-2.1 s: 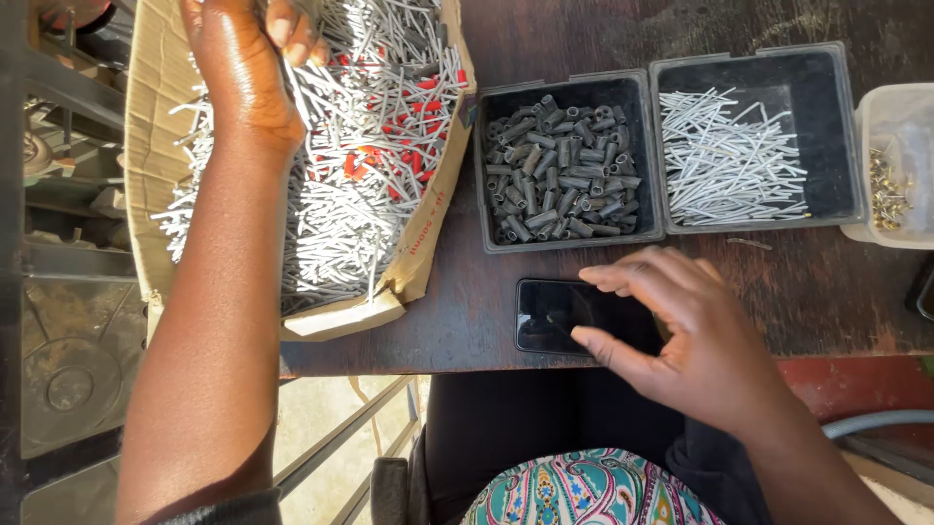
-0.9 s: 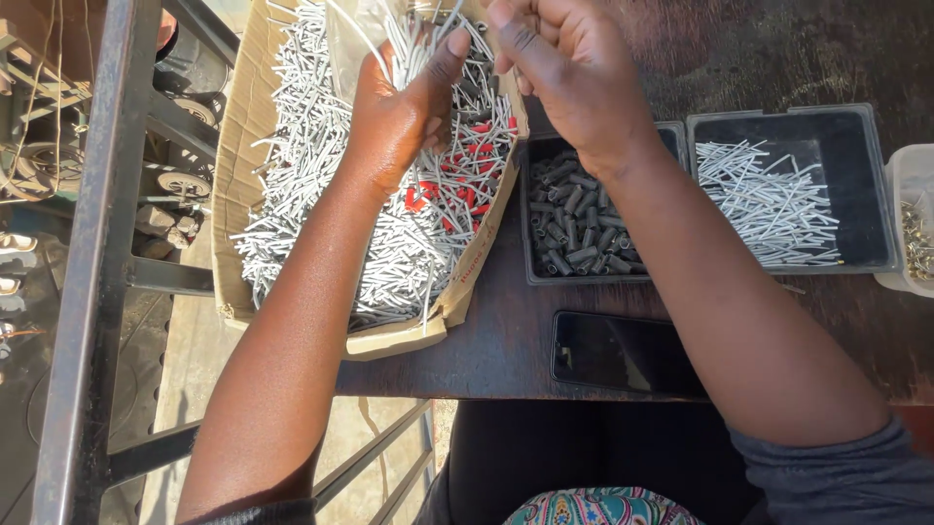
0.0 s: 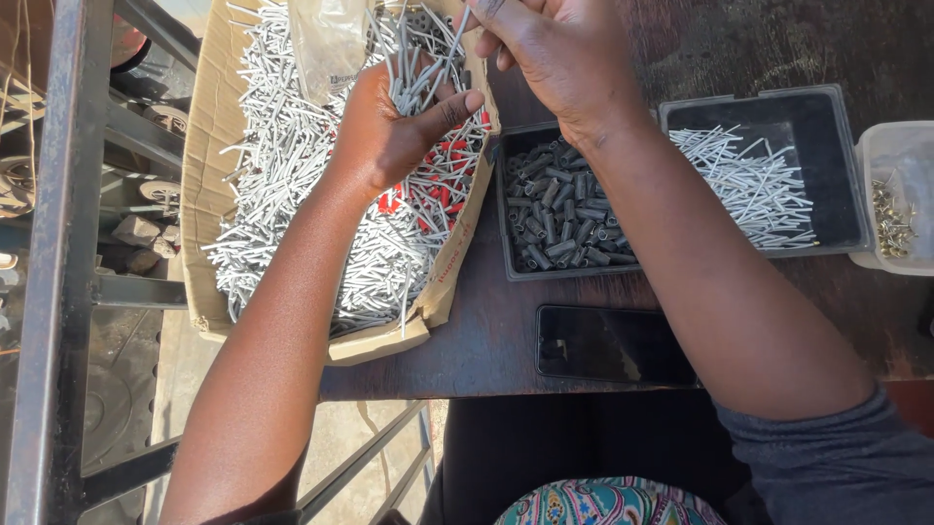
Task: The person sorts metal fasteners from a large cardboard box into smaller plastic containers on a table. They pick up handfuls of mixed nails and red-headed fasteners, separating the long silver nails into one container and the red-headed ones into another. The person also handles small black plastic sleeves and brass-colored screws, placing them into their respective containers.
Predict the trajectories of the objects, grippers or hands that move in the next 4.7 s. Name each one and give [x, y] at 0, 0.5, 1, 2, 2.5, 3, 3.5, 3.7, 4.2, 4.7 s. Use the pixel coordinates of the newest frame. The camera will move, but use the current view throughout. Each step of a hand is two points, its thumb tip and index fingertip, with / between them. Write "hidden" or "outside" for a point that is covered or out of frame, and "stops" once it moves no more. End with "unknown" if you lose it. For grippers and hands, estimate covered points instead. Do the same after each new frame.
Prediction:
bunch of white wire pieces: [416, 70] [416, 71] [663, 89] hidden hidden hidden hidden hidden hidden hidden
bunch of white wire pieces: hidden hidden hidden hidden hidden hidden hidden hidden [264, 126] [238, 99]
left hand: [480, 96]/[442, 113] [465, 68]/[450, 115] [655, 126]/[638, 147] [668, 74]/[667, 50] [315, 68]/[333, 62] [325, 193]/[278, 125] [322, 158]/[247, 123] [315, 150]/[250, 127] [309, 145]/[247, 136] [232, 132]/[196, 95]
right hand: outside/[474, 18] [470, 53]/[476, 44] [919, 153]/[929, 140] [855, 245]/[856, 223] [647, 203]/[639, 182] [584, 227]/[575, 206] [613, 259]/[602, 237] [618, 262]/[608, 239] [631, 267]/[619, 244] [627, 273]/[614, 250]

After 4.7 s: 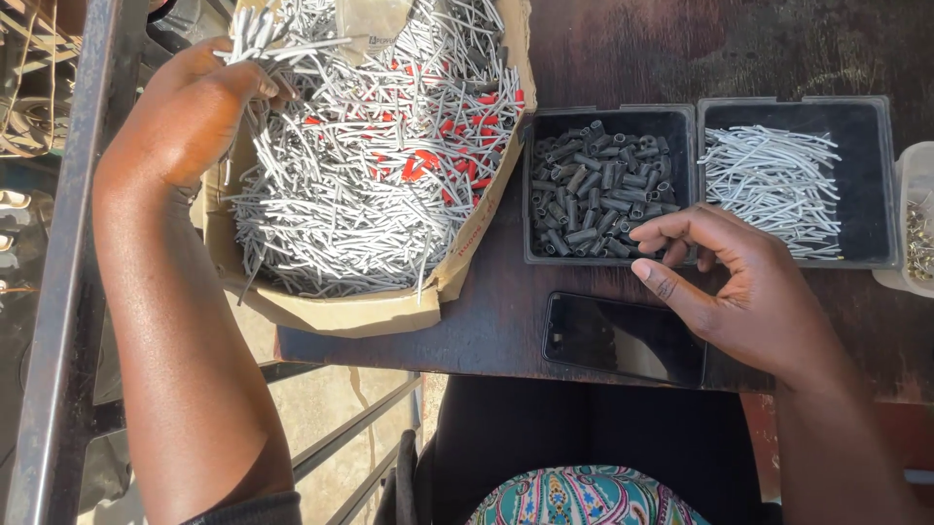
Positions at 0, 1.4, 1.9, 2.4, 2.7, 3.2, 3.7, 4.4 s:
bunch of white wire pieces: [270, 51] [626, 135] [828, 153] [817, 179] [809, 177] hidden hidden hidden
left hand: [263, 83]/[228, 43] [605, 172]/[595, 180] [824, 184]/[786, 169] [792, 219]/[820, 137] [763, 231]/[809, 134] [739, 231]/[781, 167] [556, 132]/[560, 80] [304, 256]/[323, 163]
right hand: [644, 268]/[634, 244] [715, 91]/[662, 70] [897, 130]/[891, 115] [910, 135]/[859, 137] [896, 139]/[891, 122] [861, 169]/[863, 137] [888, 204]/[931, 163] [802, 244]/[841, 202]

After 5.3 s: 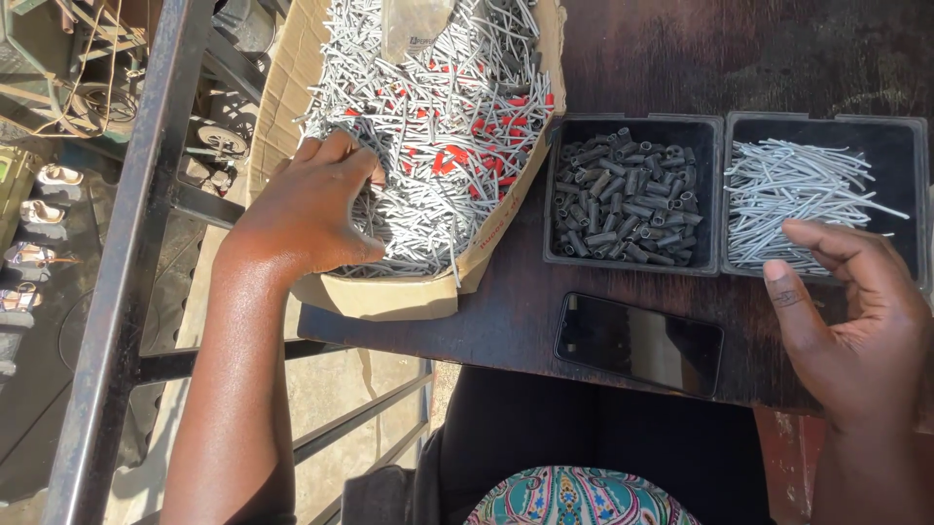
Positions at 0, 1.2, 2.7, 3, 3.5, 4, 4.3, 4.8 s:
bunch of white wire pieces: hidden hidden [291, 99] [367, 106] [758, 204] [811, 196] [823, 201] [830, 198]
left hand: [370, 258]/[375, 191] [379, 242]/[378, 173] outside outside [760, 82]/[778, 90] [761, 109]/[809, 121] [790, 109]/[835, 114] [854, 121]/[835, 94]
right hand: [774, 265]/[796, 226] [746, 270]/[760, 234] [734, 276]/[739, 244] [745, 259]/[705, 223] [899, 227]/[829, 180] [932, 194]/[921, 169] [907, 190]/[901, 164] [826, 246]/[836, 252]

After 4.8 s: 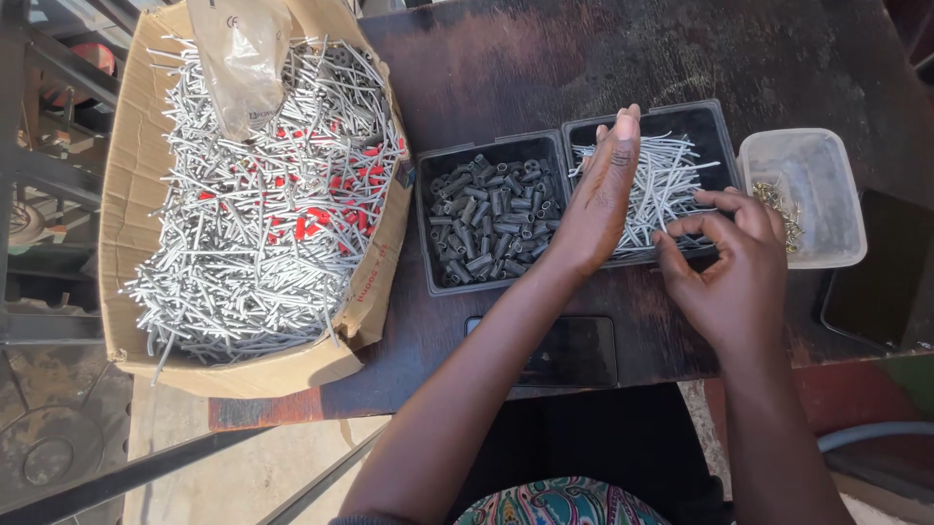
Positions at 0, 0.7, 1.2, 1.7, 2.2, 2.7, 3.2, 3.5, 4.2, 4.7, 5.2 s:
left hand: [628, 131]/[630, 102] [543, 279]/[550, 243] [177, 189]/[209, 168] [234, 182]/[233, 156] [245, 165]/[249, 160] [227, 159]/[228, 161] [195, 145]/[197, 147] [177, 139]/[179, 149] [207, 161]/[207, 158] [216, 165]/[236, 156] [219, 165]/[238, 155]
right hand: [662, 232]/[671, 236] [681, 206]/[697, 182] [662, 260]/[662, 254] [594, 261]/[595, 251] [532, 279]/[530, 270] [464, 238]/[460, 212] [376, 94]/[355, 81] [343, 99]/[312, 70] [297, 114]/[310, 92] [305, 120]/[310, 106] [309, 116]/[333, 121]

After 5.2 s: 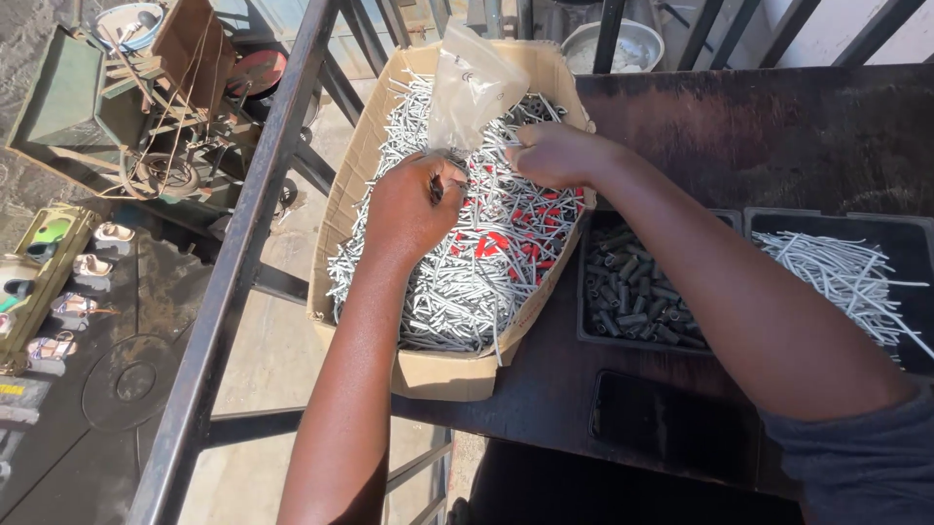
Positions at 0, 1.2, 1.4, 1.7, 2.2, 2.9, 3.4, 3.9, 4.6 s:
bunch of white wire pieces: [509, 146] [688, 217] [699, 224] [696, 231] [699, 235] [699, 226] [694, 203] [692, 184] [696, 186]
small black plastic sleeve: hidden [697, 239] [694, 238] [691, 244] [691, 246] [697, 255] [727, 282] hidden hidden
left hand: [447, 182]/[461, 177] [598, 221]/[624, 143] [650, 236]/[723, 164] [669, 242]/[687, 213] [661, 232]/[679, 209] [666, 230]/[665, 219] [673, 217]/[666, 210] [681, 200]/[670, 199] [682, 209]/[652, 213]
right hand: [515, 154]/[525, 161] [718, 241]/[677, 223] [712, 236]/[675, 223] [703, 242]/[673, 245] [702, 242]/[687, 258] [708, 249]/[704, 245] [743, 275]/[730, 270] [675, 301]/[671, 269] [667, 282]/[675, 286]

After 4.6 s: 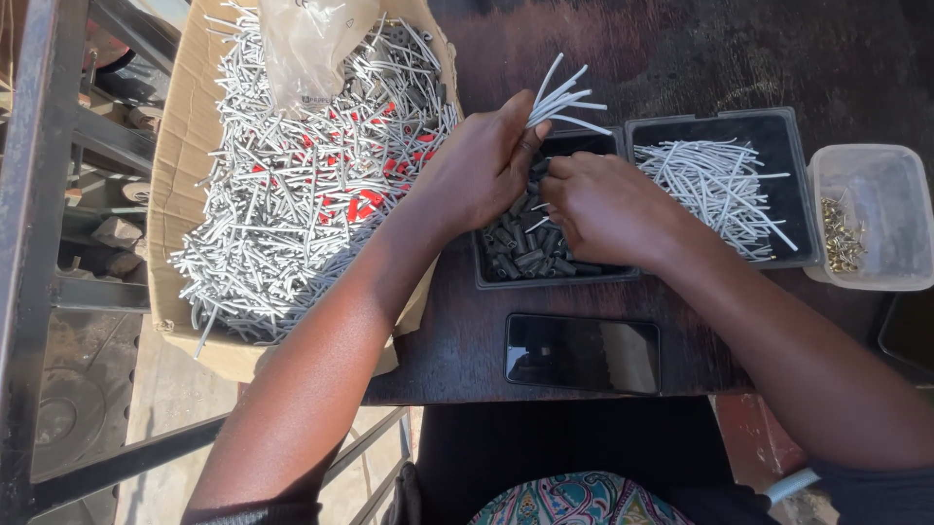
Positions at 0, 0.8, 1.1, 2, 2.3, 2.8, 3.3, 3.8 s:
bunch of white wire pieces: [556, 102] [558, 101] [555, 101] [641, 108] [720, 147] hidden hidden hidden
left hand: [546, 131]/[518, 141] [549, 125]/[526, 136] [546, 127]/[522, 136] [628, 137]/[598, 153] [690, 174]/[668, 178] [731, 202]/[708, 173] [495, 133]/[508, 110] [292, 145]/[321, 117]
right hand: [556, 214]/[564, 216] [710, 201]/[713, 167] [601, 161]/[607, 147] [769, 200]/[764, 196] [785, 187]/[780, 170] [820, 257]/[821, 237] [778, 250]/[783, 221] [479, 166]/[453, 139]

